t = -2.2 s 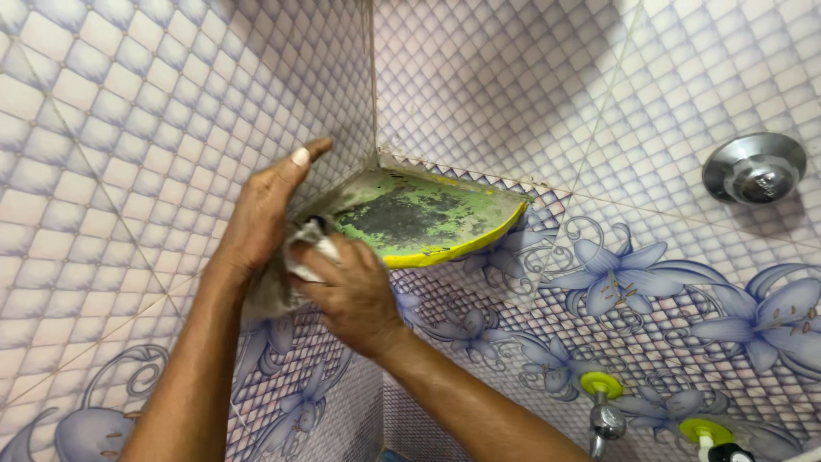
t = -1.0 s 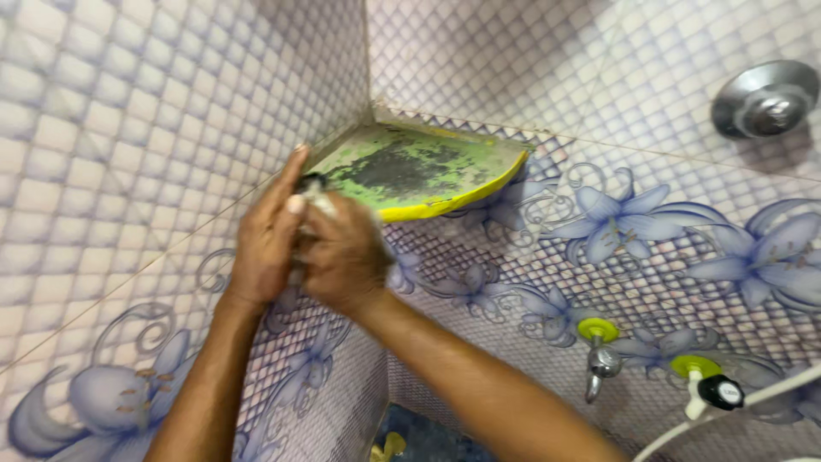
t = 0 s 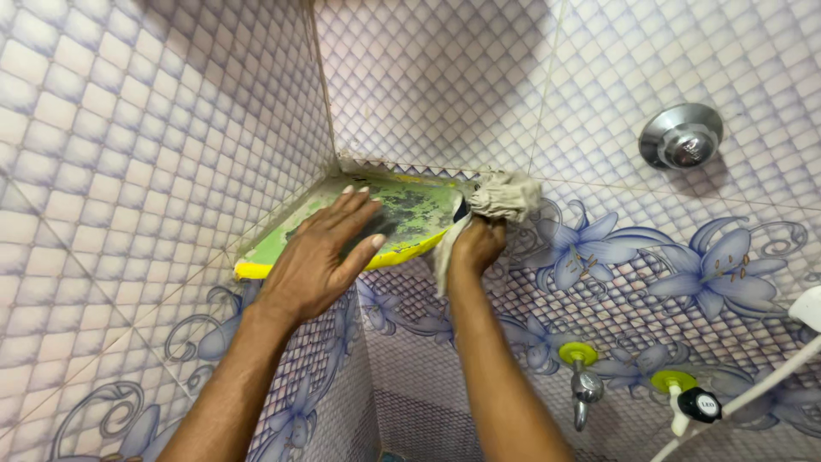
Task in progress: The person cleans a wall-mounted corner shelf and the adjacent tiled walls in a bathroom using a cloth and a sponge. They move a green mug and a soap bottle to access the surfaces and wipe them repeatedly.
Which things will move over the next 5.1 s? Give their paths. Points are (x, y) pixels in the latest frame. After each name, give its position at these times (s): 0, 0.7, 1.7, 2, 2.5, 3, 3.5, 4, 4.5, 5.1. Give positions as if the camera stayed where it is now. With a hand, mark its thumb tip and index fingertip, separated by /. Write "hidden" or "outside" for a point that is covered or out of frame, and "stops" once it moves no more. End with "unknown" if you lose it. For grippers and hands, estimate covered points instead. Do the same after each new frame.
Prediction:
off-white cloth with dark trim: (494, 203) (428, 217) (342, 213) (305, 245) (329, 219) (380, 209) (434, 203) (353, 181) (361, 193) (314, 275)
left hand: (377, 244)/(373, 204) (376, 209)/(368, 170) (292, 185)/(278, 154) (278, 181)/(283, 156) (285, 177)/(296, 171) (292, 176)/(303, 174) (283, 173)/(299, 170) (286, 172)/(299, 166) (275, 167)/(297, 164) (255, 158)/(310, 169)
right hand: (469, 213)/(469, 206) (456, 203)/(442, 193) (325, 186)/(326, 188) (319, 251)/(314, 244) (355, 224)/(351, 217) (389, 212)/(384, 209) (441, 198)/(426, 198) (370, 192)/(373, 191) (375, 189)/(369, 187) (332, 296)/(308, 293)

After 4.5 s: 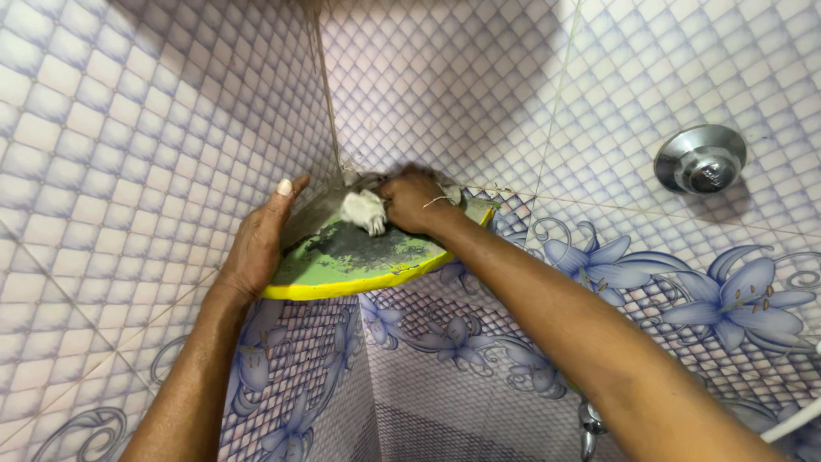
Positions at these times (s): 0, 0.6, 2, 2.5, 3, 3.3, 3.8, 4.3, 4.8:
off-white cloth with dark trim: (368, 208) (313, 295) (321, 234) (310, 255) (377, 247) (331, 273) (364, 233) (363, 223) (344, 237)
left hand: (279, 185)/(304, 180) (259, 177)/(315, 186) (298, 188)/(300, 173) (284, 187)/(296, 175) (286, 188)/(298, 181) (298, 187)/(316, 193) (305, 199)/(333, 184) (278, 170)/(259, 146) (311, 234)/(298, 203)
right hand: (382, 205)/(377, 202) (331, 318)/(307, 313) (342, 223)/(333, 220) (342, 254)/(324, 249) (401, 249)/(390, 242) (347, 292)/(338, 281) (388, 167)/(342, 173) (425, 164)/(417, 144) (343, 229)/(346, 212)

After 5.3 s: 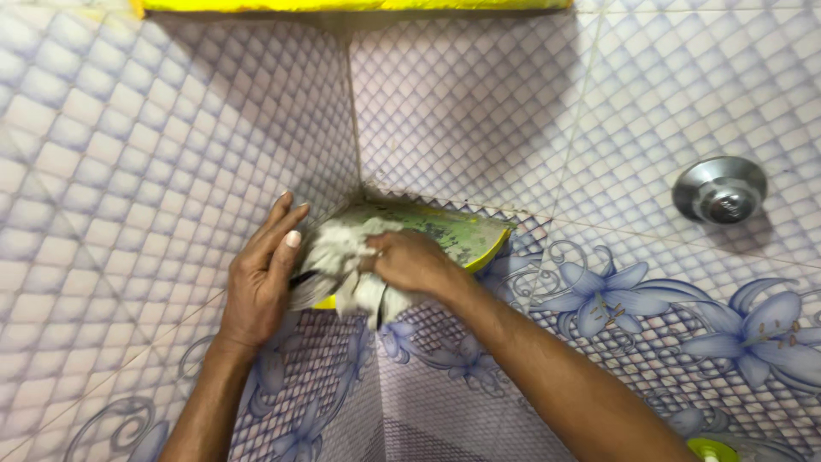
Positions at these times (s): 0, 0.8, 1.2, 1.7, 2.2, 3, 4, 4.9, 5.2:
off-white cloth with dark trim: (349, 263) (405, 242) (397, 145) (368, 147) (379, 129) (381, 130) (372, 79) (300, 80) (284, 58)
left hand: (295, 235)/(302, 206) (313, 249)/(311, 209) (370, 200)/(355, 160) (356, 184)/(347, 142) (353, 182)/(349, 129) (391, 116)/(382, 121) (398, 89)/(391, 83) (287, 10)/outside (194, 48)/outside
right hand: (347, 277)/(355, 269) (421, 204)/(419, 200) (407, 181)/(405, 142) (402, 148)/(370, 115) (408, 82)/(389, 53) (410, 150)/(405, 132) (426, 135)/(417, 92) (386, 78)/(347, 71) (388, 29)/(347, 14)

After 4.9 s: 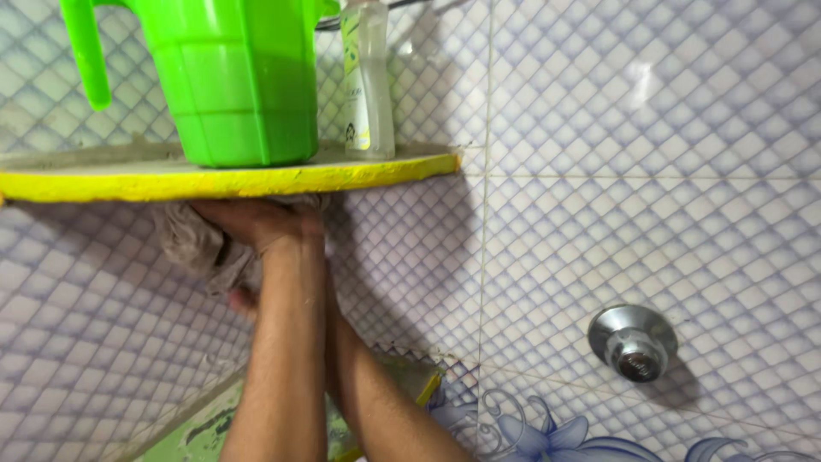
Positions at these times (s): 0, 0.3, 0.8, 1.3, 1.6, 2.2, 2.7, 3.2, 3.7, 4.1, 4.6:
off-white cloth with dark trim: (205, 241) (178, 229) (117, 237) (357, 216) (403, 209) (400, 208) (331, 216) (294, 210) (265, 224) (170, 245) (287, 307)
left hand: (194, 185)/(210, 144) (52, 237)/(74, 172) (116, 222)/(126, 168) (235, 167)/(263, 138) (249, 158)/(281, 136) (269, 157)/(293, 135) (209, 179)/(232, 153) (204, 172)/(221, 147) (148, 197)/(187, 171) (162, 257)/(173, 269) (264, 274)/(269, 257)
right hand: (298, 235)/(261, 228) (301, 193)/(262, 183) (333, 166)/(301, 145) (436, 179)/(413, 155) (457, 182)/(434, 157) (446, 183)/(421, 155) (406, 185)/(388, 162) (343, 173)/(311, 158) (346, 184)/(302, 158) (227, 208)/(227, 193) (229, 283)/(251, 270)

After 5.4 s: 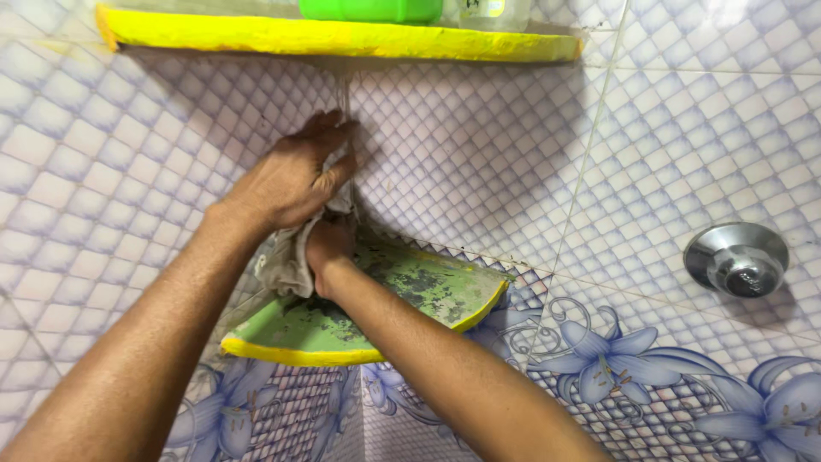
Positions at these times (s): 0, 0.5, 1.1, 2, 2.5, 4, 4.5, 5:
off-white cloth with dark trim: (293, 257) (315, 274) (392, 208) (404, 150) (422, 165) (447, 109) (449, 104) (426, 97)
left hand: (351, 159)/(352, 123) (361, 167)/(354, 125) (383, 194)/(367, 144) (376, 192)/(354, 145) (385, 199)/(366, 153) (388, 209)/(365, 153) (382, 210)/(365, 156) (391, 212)/(368, 153)
right hand: (315, 211)/(308, 206) (326, 230)/(337, 214) (378, 241)/(366, 221) (389, 210)/(376, 174) (408, 215)/(393, 196) (414, 134)/(408, 107) (394, 149)/(404, 101) (428, 126)/(417, 99)

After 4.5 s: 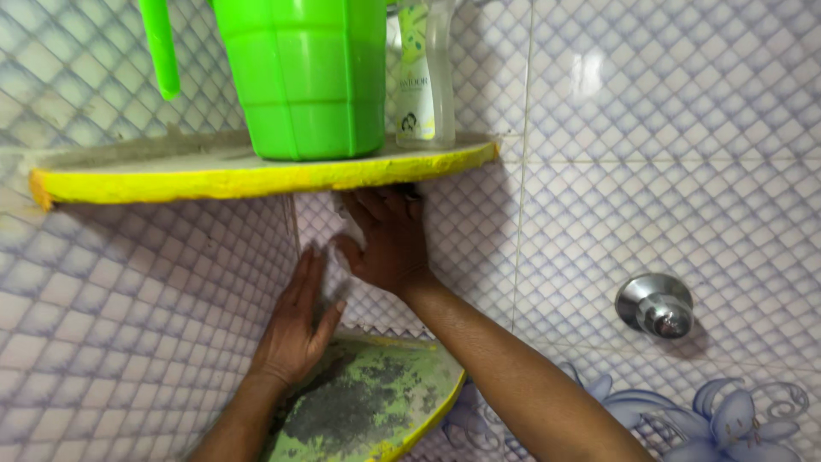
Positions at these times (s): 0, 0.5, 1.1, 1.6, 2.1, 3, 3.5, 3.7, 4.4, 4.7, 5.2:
off-white cloth with dark trim: (391, 195) (369, 190) (367, 201) (382, 193) (477, 213) (345, 349) (333, 325) (278, 328) (186, 262) (149, 278) (222, 256)
left hand: (339, 302)/(315, 250) (347, 303)/(317, 247) (346, 278)/(319, 229) (335, 260)/(310, 216) (415, 291)/(397, 232) (316, 319)/(298, 287) (275, 343)/(259, 299) (248, 353)/(238, 291) (135, 377)/(104, 280) (82, 353)/(65, 256) (163, 324)/(187, 252)
right hand: (344, 241)/(349, 196) (374, 215)/(360, 192) (364, 254)/(350, 212) (372, 238)/(361, 202) (458, 265)/(454, 230) (356, 364)/(335, 340) (329, 295)/(311, 296) (211, 353)/(212, 323) (211, 256)/(198, 211) (112, 384)/(118, 341) (199, 314)/(195, 285)

